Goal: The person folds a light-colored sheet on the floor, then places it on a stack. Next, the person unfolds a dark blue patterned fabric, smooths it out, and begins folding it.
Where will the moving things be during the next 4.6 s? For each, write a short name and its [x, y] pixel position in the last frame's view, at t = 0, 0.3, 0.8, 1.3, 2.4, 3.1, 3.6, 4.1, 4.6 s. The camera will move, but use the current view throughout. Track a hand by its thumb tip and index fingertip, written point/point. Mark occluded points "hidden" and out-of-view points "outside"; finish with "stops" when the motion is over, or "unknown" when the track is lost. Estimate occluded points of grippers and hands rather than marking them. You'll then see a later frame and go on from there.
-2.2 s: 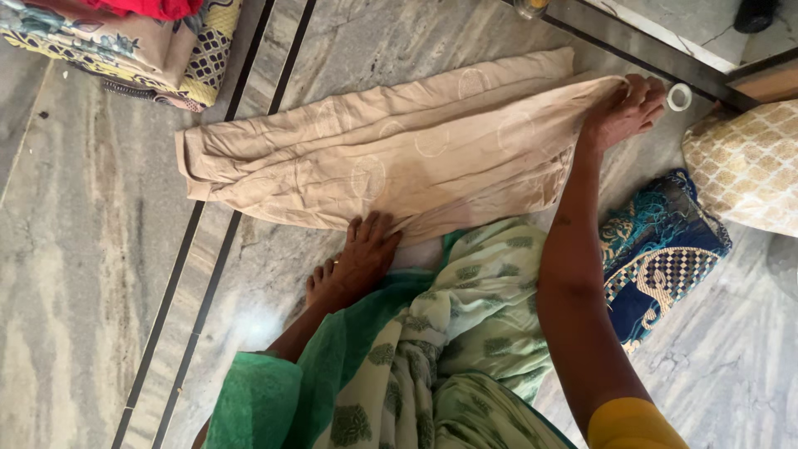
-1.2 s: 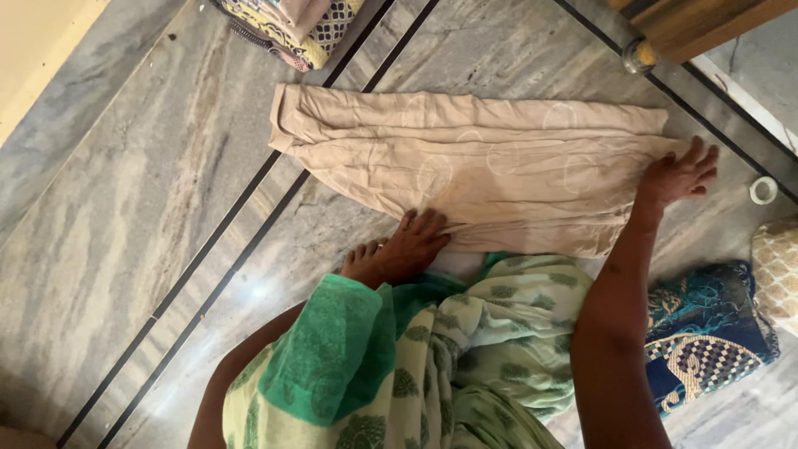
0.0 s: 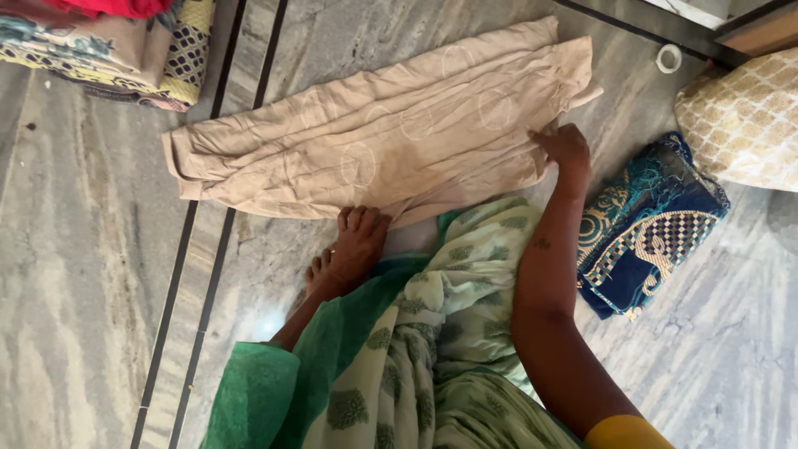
light beige cloth: [393, 135] [389, 132] [386, 120] [376, 125] [379, 122] [379, 121] [379, 120] [379, 119] [369, 120]
left hand: [381, 232]/[387, 216] [380, 232]/[387, 216] [367, 175]/[364, 183] [375, 197]/[367, 185] [376, 189]/[362, 151] [356, 162]/[346, 161] [344, 141]/[339, 134] [387, 189]/[374, 144] [390, 194]/[376, 144]
right hand: [530, 137]/[549, 149] [521, 163]/[559, 128] [559, 81]/[568, 77] [509, 86]/[528, 72] [487, 99]/[514, 69] [443, 127]/[442, 118] [456, 104]/[454, 102] [459, 101]/[455, 97] [398, 143]/[420, 99]

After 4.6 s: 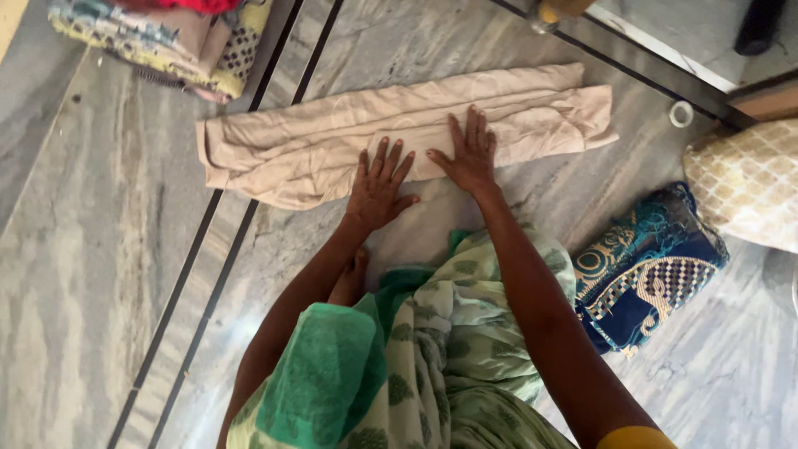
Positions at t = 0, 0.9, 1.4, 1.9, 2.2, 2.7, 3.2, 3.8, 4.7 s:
light beige cloth: [405, 131] [393, 133] [387, 138] [382, 133] [376, 136] [383, 135] [325, 147] [316, 152] [324, 151]
left hand: [419, 202]/[412, 153] [398, 206]/[387, 157] [390, 206]/[387, 172] [390, 209]/[380, 169] [384, 208]/[378, 168] [358, 225]/[356, 205] [359, 230]/[358, 212] [357, 230]/[356, 210] [300, 207]/[292, 191]
right hand: [429, 156]/[453, 117] [562, 158]/[550, 156] [535, 120]/[531, 120] [527, 128]/[535, 124] [528, 131]/[536, 128] [547, 126]/[565, 120] [419, 165]/[412, 148] [439, 134]/[446, 119] [418, 175]/[421, 144]

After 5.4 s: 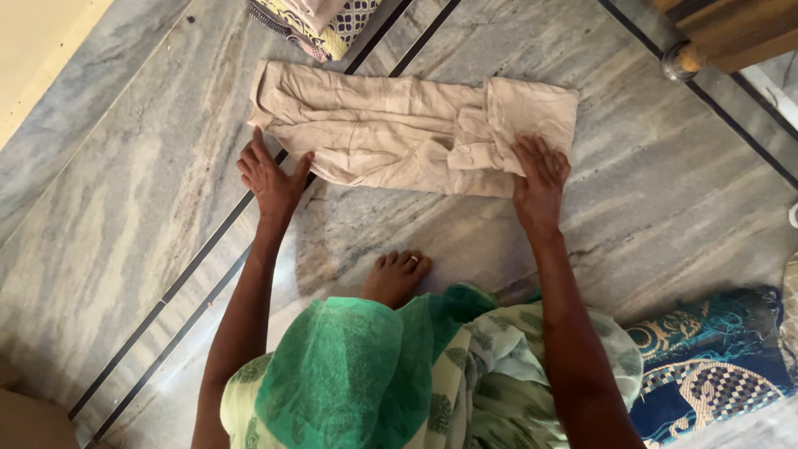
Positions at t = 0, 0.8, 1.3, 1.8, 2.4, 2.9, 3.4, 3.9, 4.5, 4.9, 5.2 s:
light beige cloth: [418, 135] [416, 132] [416, 131] [403, 130] [404, 128] [458, 144] [470, 150] [476, 148] [504, 153] [525, 159] [529, 163]
left hand: [423, 289]/[425, 261] [423, 268]/[429, 249] [474, 226]/[488, 186] [470, 226]/[479, 201] [459, 194]/[463, 147] [490, 214]/[510, 174] [368, 133]/[327, 98] [384, 106]/[347, 77] [436, 112]/[426, 92] [560, 222]/[565, 169] [487, 183]/[493, 154]
right hand: [520, 172]/[513, 147] [495, 175]/[504, 141] [511, 147]/[518, 118] [438, 173]/[438, 136] [508, 190]/[521, 162] [571, 214]/[578, 195] [461, 191]/[486, 152] [442, 199]/[472, 158] [487, 193]/[506, 164] [591, 179]/[598, 165] [546, 171]/[598, 156]

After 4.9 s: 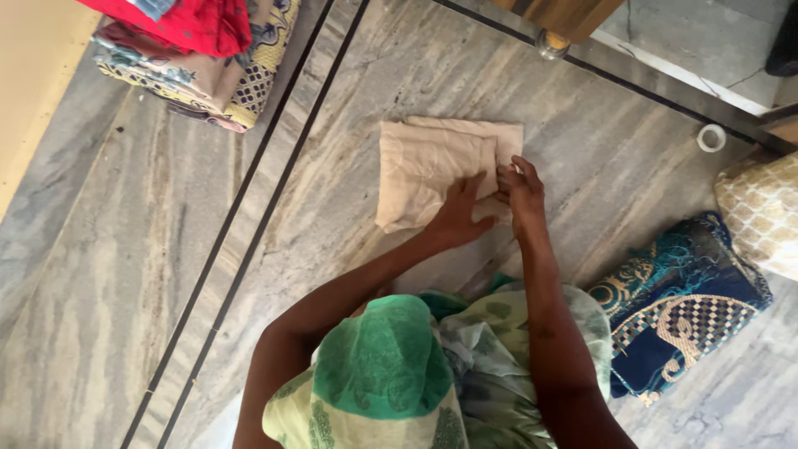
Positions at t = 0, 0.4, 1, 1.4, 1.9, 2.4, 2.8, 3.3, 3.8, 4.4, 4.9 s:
light beige cloth: [446, 168] [450, 171] [459, 173] [460, 177] [462, 173] [460, 176] [463, 174] [458, 174] stops
left hand: [493, 213]/[481, 167] [419, 199]/[414, 172] [430, 224]/[427, 183] [442, 230]/[425, 182] [438, 231]/[445, 187] [421, 242]/[430, 200] [408, 212]/[416, 193] [389, 216]/[408, 193] [421, 240]/[426, 199] [412, 207]/[386, 168] [405, 187]/[381, 173]
right hand: [508, 169]/[512, 155] [468, 174]/[507, 148] [505, 176]/[528, 151] [515, 178]/[540, 157] [515, 183]/[535, 159] [524, 187]/[532, 165] [511, 193]/[525, 158] [506, 192]/[514, 158] [442, 203]/[446, 173] [430, 216]/[445, 174] [429, 246]/[436, 176]

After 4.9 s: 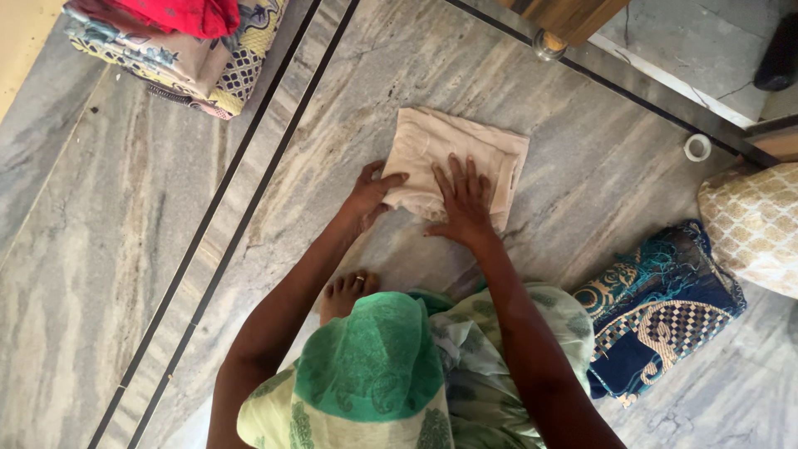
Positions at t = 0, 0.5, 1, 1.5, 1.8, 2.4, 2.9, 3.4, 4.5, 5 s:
light beige cloth: [455, 167] [463, 151] [442, 185] [413, 213] [407, 222] [292, 20] outside outside outside outside
left hand: [405, 176]/[381, 163] [400, 150]/[404, 135] [368, 179]/[395, 169] [395, 235]/[395, 215] [385, 235]/[386, 216] [291, 238]/[277, 217] [291, 243]/[280, 226] [290, 241]/[279, 223] [288, 245]/[279, 226] [376, 254]/[372, 239]
right hand: [425, 237]/[436, 167] [457, 176]/[478, 155] [490, 175]/[463, 174] [439, 189]/[428, 198] [434, 205]/[422, 208] [349, 15]/outside outside outside [566, 194]/[557, 183] [639, 212]/[634, 204]

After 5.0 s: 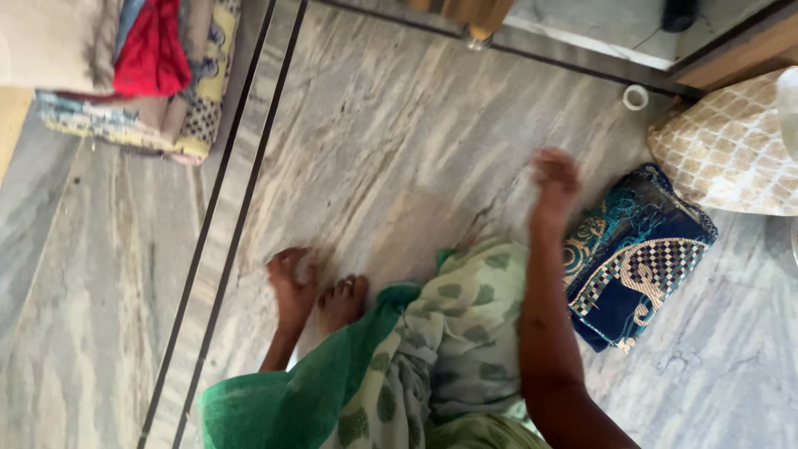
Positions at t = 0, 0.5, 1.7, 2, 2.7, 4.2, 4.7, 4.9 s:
dark blue patterned fabric: [636, 256] [626, 256] [246, 205] [240, 199] [241, 203] [292, 184] stops
left hand: [313, 265]/[305, 251] [341, 245]/[332, 224] [292, 225]/[272, 184] [295, 242]/[259, 200] [189, 233]/[168, 200] [222, 248]/[182, 234] [336, 261]/[322, 227] [339, 259]/[323, 228]
right hand: [554, 166]/[548, 159] [632, 256]/[692, 275] [335, 198]/[332, 195] [337, 190]/[334, 188] [336, 190]/[334, 187] [393, 144]/[396, 124] [393, 151]/[394, 135] [393, 152]/[394, 135]

